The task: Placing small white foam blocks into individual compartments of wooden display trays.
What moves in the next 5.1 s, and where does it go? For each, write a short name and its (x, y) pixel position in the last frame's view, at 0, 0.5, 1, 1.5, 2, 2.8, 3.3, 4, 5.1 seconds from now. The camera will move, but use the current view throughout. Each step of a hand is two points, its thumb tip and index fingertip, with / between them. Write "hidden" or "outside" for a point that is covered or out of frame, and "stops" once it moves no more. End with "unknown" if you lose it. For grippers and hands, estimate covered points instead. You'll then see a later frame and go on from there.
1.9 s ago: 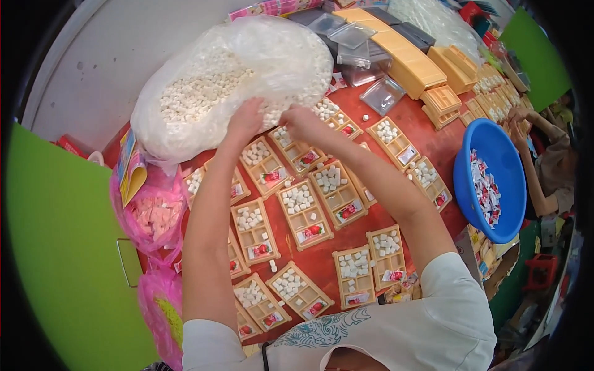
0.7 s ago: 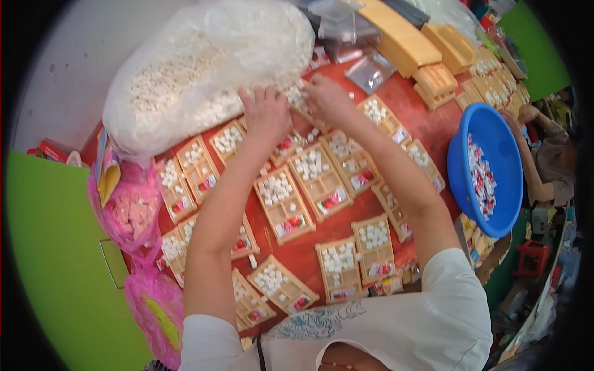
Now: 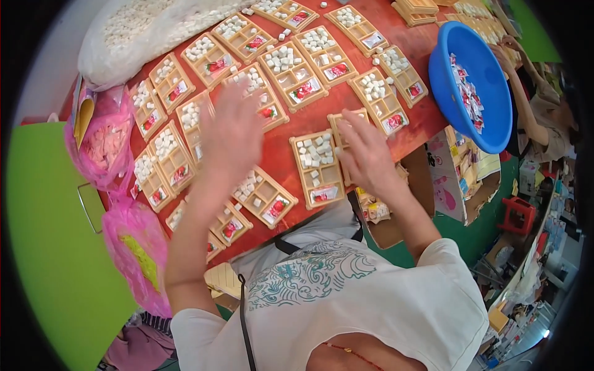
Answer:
wooden compartment tray with foam blocks: (263, 196) (263, 196) (263, 196) (263, 196) (263, 196) (263, 196) (263, 196) (263, 196) (250, 196)
left hand: (257, 117)/(257, 91) (317, 209)/(318, 182) (317, 207)/(318, 181) (318, 207)/(316, 182) (313, 209)/(312, 195) (297, 185)/(292, 177) (301, 169)/(296, 162) (283, 135)/(284, 127) (258, 222)/(253, 208)
right hand: (342, 151)/(339, 122) (320, 180)/(311, 147) (317, 175)/(314, 138) (319, 177)/(310, 143) (321, 168)/(319, 166) (302, 164)/(307, 162) (324, 136)/(323, 133) (323, 149)/(318, 143) (266, 208)/(254, 161)

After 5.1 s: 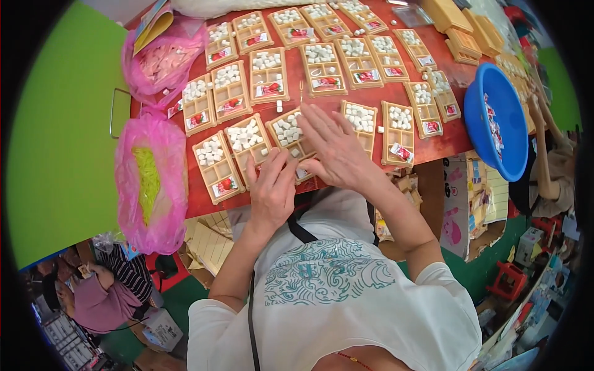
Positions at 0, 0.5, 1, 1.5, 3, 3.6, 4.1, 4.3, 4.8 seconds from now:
left hand: (290, 175)/(292, 158) (281, 181)/(281, 162) (290, 177)/(288, 163) (277, 145)/(274, 143) (248, 178)/(231, 155) (230, 182)/(214, 164) (231, 173)/(215, 150) (235, 171)/(220, 150) (231, 131)/(229, 121)
right hand: (306, 161)/(311, 114) (290, 170)/(289, 129) (292, 117)/(288, 108) (291, 102)/(289, 97) (252, 162)/(242, 127) (225, 177)/(215, 142) (268, 129)/(258, 117) (288, 106)/(280, 103) (274, 112)/(272, 110)

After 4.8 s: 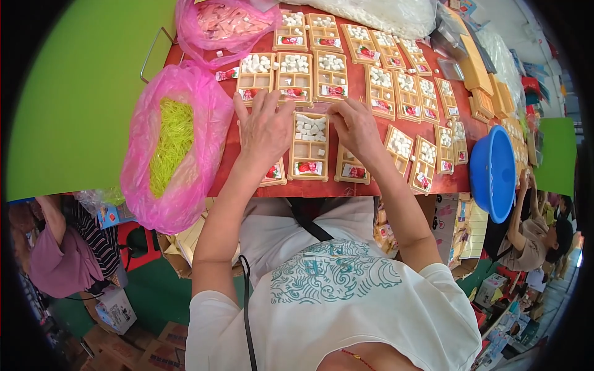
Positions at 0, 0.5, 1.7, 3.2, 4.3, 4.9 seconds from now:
wooden compartment tray with foam blocks: (270, 167) (270, 167) (270, 167) (270, 167) (270, 167) (265, 149)
long thin white foam strip: (311, 118) (312, 118) (299, 86) hidden hidden hidden
left hand: (287, 118)/(288, 107) (291, 161)/(292, 146) (263, 172)/(254, 153) (258, 169)/(251, 154) (263, 162)/(253, 142) (268, 162)/(259, 139)
right hand: (333, 115)/(332, 112) (325, 123)/(319, 116) (303, 91)/(297, 83) outside (273, 128)/(266, 122) (274, 130)/(268, 126)

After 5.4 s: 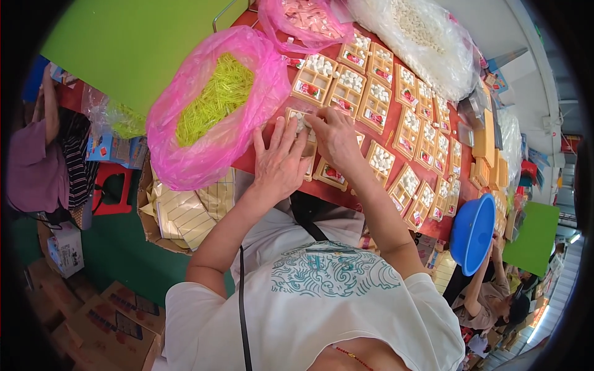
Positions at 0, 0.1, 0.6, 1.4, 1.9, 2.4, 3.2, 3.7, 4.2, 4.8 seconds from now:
wooden compartment tray with foam blocks: (334, 169) (334, 169) (334, 169) (334, 169) (337, 154) (340, 156) (338, 154) (343, 154) stops
left hand: (306, 159)/(303, 131) (306, 158)/(302, 129) (296, 149)/(288, 115) (279, 156)/(280, 128) (306, 166)/(307, 137) (333, 156)/(339, 131) (343, 165)/(352, 136) (335, 155)/(345, 131) (322, 158)/(332, 137) (340, 184)/(352, 165)
right hand: (319, 126)/(311, 114) (320, 126)/(312, 113) (313, 137)/(313, 111) (285, 163)/(299, 120) (337, 155)/(350, 127) (340, 164)/(351, 142) (382, 168)/(390, 148) (363, 171)/(371, 156) (351, 163)/(354, 160) (381, 158)/(384, 154)

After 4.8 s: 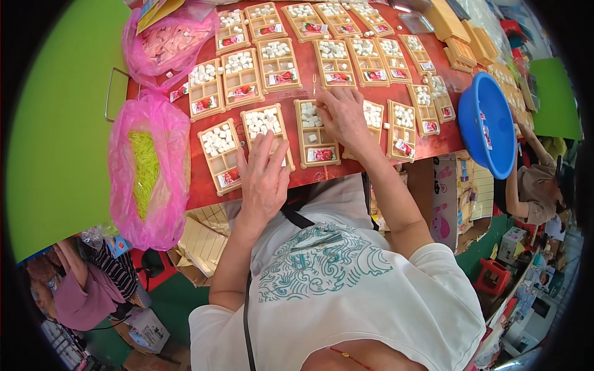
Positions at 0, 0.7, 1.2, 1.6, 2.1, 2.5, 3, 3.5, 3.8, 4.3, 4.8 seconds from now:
left hand: (284, 166)/(283, 142) (284, 173)/(285, 148) (302, 178)/(307, 154) (331, 189)/(339, 167) (314, 158)/(317, 138) (301, 140)/(299, 115) (308, 145)/(308, 120) (322, 154)/(328, 129) (320, 155)/(324, 130) stops
right hand: (322, 108)/(322, 103) (312, 141)/(312, 138) (412, 120)/(414, 119) (397, 120)/(398, 118) (394, 122)/(394, 111) (321, 128)/(322, 122) (393, 120)/(396, 119) (383, 127)/(384, 125) (391, 124)/(394, 121) (412, 114)/(413, 109) (407, 116)/(407, 110)

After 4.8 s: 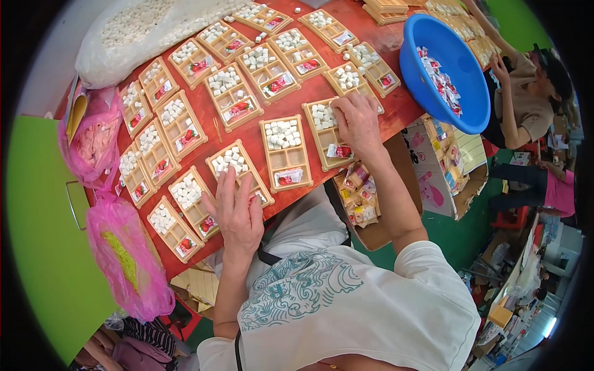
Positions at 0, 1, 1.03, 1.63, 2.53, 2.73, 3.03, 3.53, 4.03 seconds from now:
left hand: (255, 199)/(247, 175) (252, 203)/(243, 180) (252, 203)/(242, 181) (256, 200)/(250, 178) (260, 203)/(252, 179) (257, 203)/(249, 180) (253, 205)/(247, 182) (293, 179)/(294, 151) (327, 97)/(332, 77)
right hand: (337, 109)/(335, 103) (286, 142)/(287, 140) (288, 140)/(288, 138) (333, 109)/(333, 106) (290, 132)/(285, 122) (288, 134)/(287, 129) (289, 152)/(282, 143) (356, 97)/(354, 85) (361, 77)/(356, 69)

